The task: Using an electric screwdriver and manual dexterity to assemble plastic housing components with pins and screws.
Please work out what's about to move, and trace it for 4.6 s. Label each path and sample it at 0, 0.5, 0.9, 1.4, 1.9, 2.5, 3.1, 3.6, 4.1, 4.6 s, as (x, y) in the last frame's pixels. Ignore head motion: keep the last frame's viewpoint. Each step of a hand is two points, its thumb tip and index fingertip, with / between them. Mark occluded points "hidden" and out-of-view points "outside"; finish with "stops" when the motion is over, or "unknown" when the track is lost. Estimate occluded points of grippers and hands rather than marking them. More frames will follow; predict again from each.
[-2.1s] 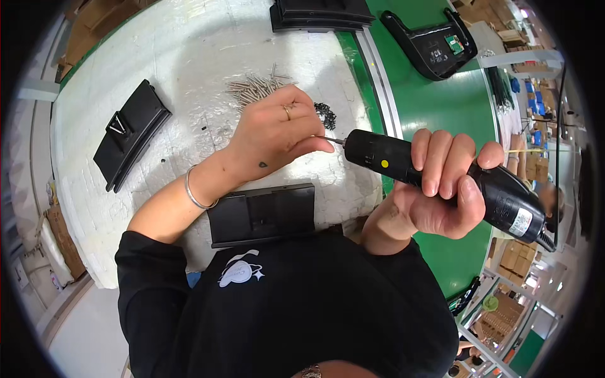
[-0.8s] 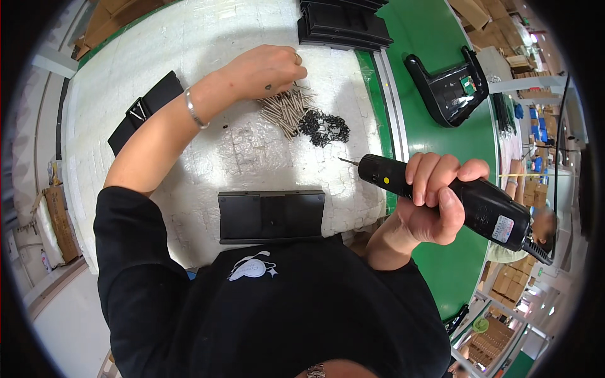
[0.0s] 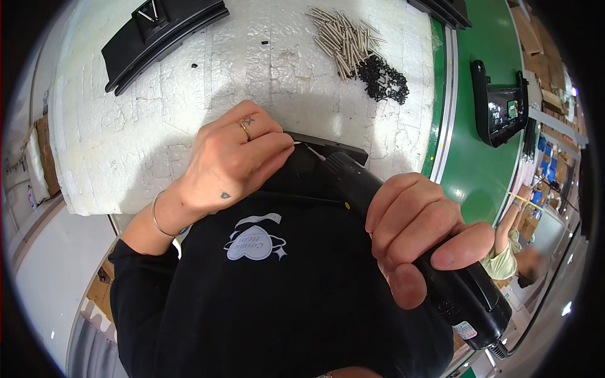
black electric screwdriver: (421, 246) (416, 239) (415, 245) (406, 242) (496, 163) (504, 202) (496, 226) (493, 214) (450, 255) (433, 253)
thin metal spring pin: (296, 143) (300, 145) (305, 146) (304, 150) (293, 159) (293, 159) (293, 159) (293, 159) hidden hidden
left hand: (281, 151)/(284, 142) (287, 154)/(290, 145) (293, 155)/(291, 152) (296, 164)/(289, 164) (290, 178)/(277, 178) (378, 119)/(391, 105) (368, 136)/(382, 126) (312, 42)/(315, 37) (297, 164)/(307, 156) (295, 154)/(301, 147)
right hand: (384, 285)/(444, 259) (384, 280)/(446, 249) (362, 265)/(428, 247) (323, 244)/(391, 229) (495, 142)/(521, 130) (513, 213)/(541, 195) (495, 254)/(523, 239) (492, 222)/(516, 201) (434, 292)/(479, 272) (400, 267)/(454, 254)

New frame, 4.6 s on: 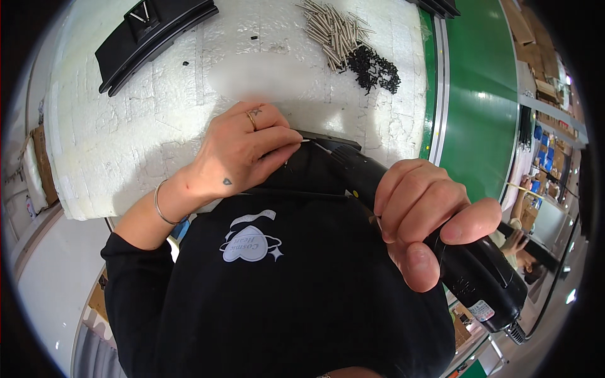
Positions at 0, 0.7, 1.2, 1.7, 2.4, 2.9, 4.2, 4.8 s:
black electric screwdriver: (435, 234) (425, 231) (484, 202) (484, 141) (513, 184) (508, 187) (442, 208) (416, 202)
pair of black plastic panels: (299, 165) (299, 165) (299, 165) (296, 175) (287, 153) stops
thin metal spring pin: (305, 140) (308, 144) (313, 157) hidden hidden hidden hidden hidden
left hand: (289, 147)/(294, 139) (293, 153)/(298, 146) (291, 180)/(308, 157) (268, 184)/(282, 153) (372, 96)/(380, 84) (369, 107)/(374, 93) (256, 140)/(265, 129) (264, 139)/(268, 128)
right hand: (401, 252)/(456, 234) (357, 234)/(420, 215) (501, 222)/(534, 190) (485, 111)/(496, 101) (530, 206)/(548, 182) (525, 211)/(544, 187) (418, 258)/(475, 209) (377, 214)/(438, 175)

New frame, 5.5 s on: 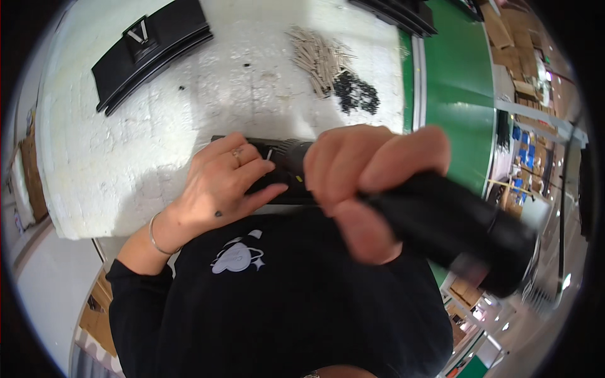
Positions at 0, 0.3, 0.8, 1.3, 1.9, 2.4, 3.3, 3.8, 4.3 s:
black electric screwdriver: (411, 206) (468, 160) (462, 158) (466, 162) (481, 194) (477, 211) (472, 213) (471, 209) (447, 231)
left hand: (274, 185)/(267, 170) (269, 189)/(266, 170) (308, 145)/(311, 135) (332, 127)/(338, 117) (362, 136)/(358, 123) (364, 147)/(359, 134) (307, 86)/(314, 83) (308, 88)/(315, 82) (280, 143)/(285, 135)
right hand: (339, 216)/(391, 174) (475, 140)/(486, 125) (461, 135)/(476, 126) (465, 142)/(481, 132) (499, 209)/(514, 189) (493, 240)/(512, 219) (477, 226)/(495, 204) (477, 219)/(500, 194) (449, 256)/(476, 233)

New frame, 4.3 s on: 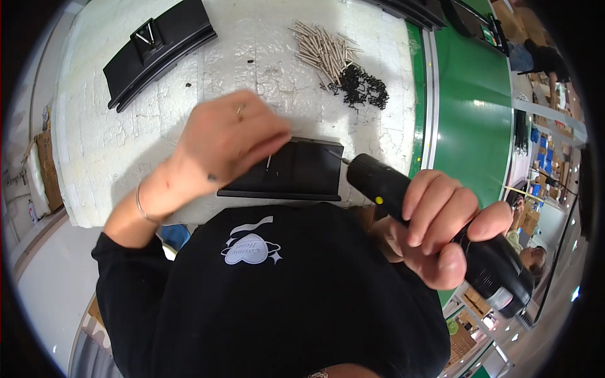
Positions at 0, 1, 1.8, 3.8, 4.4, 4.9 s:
black electric screwdriver: (444, 227) (392, 214) (361, 222) (474, 184) (468, 289) (470, 259)
pair of black plastic panels: (282, 170) (282, 170) (282, 170) (149, 39) (434, 132) (426, 286)
pair of black plastic panels with springs: (158, 52) (158, 52) (158, 52) (170, 48) (417, 141) (428, 270)
thin metal spring pin: (297, 139) (286, 148) (286, 150) hidden hidden hidden
left hand: (277, 139)/(280, 131) (272, 160)/(275, 152) (278, 165)/(278, 160) (147, 98)/(144, 20) (410, 172)/(419, 121) (460, 152)/(459, 135)
right hand: (447, 255)/(478, 230) (363, 229)/(413, 198) (298, 223)/(342, 205) (486, 177)/(493, 149) (434, 295)/(469, 277) (450, 266)/(473, 245)

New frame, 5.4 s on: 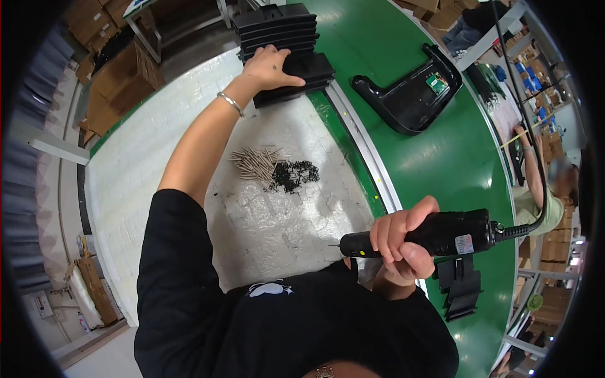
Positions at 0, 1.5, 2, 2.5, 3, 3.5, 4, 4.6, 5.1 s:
black electric screwdriver: (421, 236) (366, 163) (381, 194) (360, 210) (353, 218) (343, 231) (274, 241) (266, 240) (239, 249)
pair of black plastic panels: (293, 73) (266, 245) (262, 249) stops
left hand: (299, 85)/(287, 51) (267, 250)/(260, 214) (304, 206)/(294, 196) (299, 215)/(286, 206) (260, 188)/(266, 179) (252, 212)/(247, 206) (246, 246)/(244, 236) (251, 247)/(247, 240) (259, 252)/(255, 245)
right hand: (403, 249)/(412, 218) (355, 150)/(360, 133) (398, 185)/(403, 151) (377, 218)/(389, 180) (351, 231)/(369, 193) (351, 244)/(362, 209) (277, 260)/(274, 226) (269, 258)/(265, 226) (235, 262)/(230, 237)

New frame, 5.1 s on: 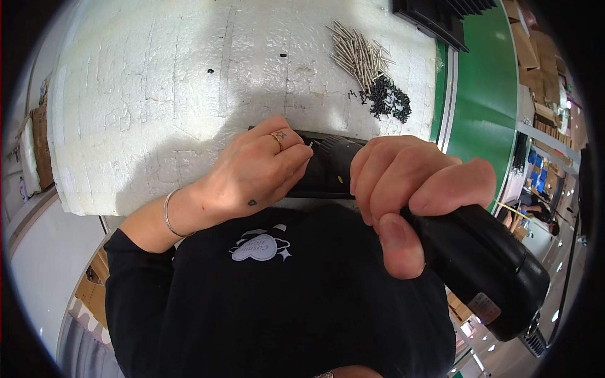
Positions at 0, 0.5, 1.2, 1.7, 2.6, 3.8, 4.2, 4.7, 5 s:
black electric screwdriver: (440, 229) (472, 181) (466, 117) (486, 162) (484, 222) (480, 218) (462, 220) (454, 218) (450, 220)
thin metal spring pin: hidden hidden hidden hidden hidden (305, 85) (324, 141) stops
left hand: (296, 164)/(302, 156) (307, 183)/(304, 172) (329, 111)/(328, 102) (344, 109)/(345, 99) (340, 128)/(350, 120) (305, 90)/(307, 88) (305, 145)/(316, 139) (308, 147)/(311, 142) (310, 149)/(312, 143)
right hand: (373, 222)/(435, 198) (460, 175)/(497, 141) (450, 91)/(471, 72) (492, 163)/(520, 134) (484, 247)/(514, 230) (480, 234)/(511, 205) (460, 246)/(492, 217) (441, 238)/(475, 205) (423, 236)/(468, 213)

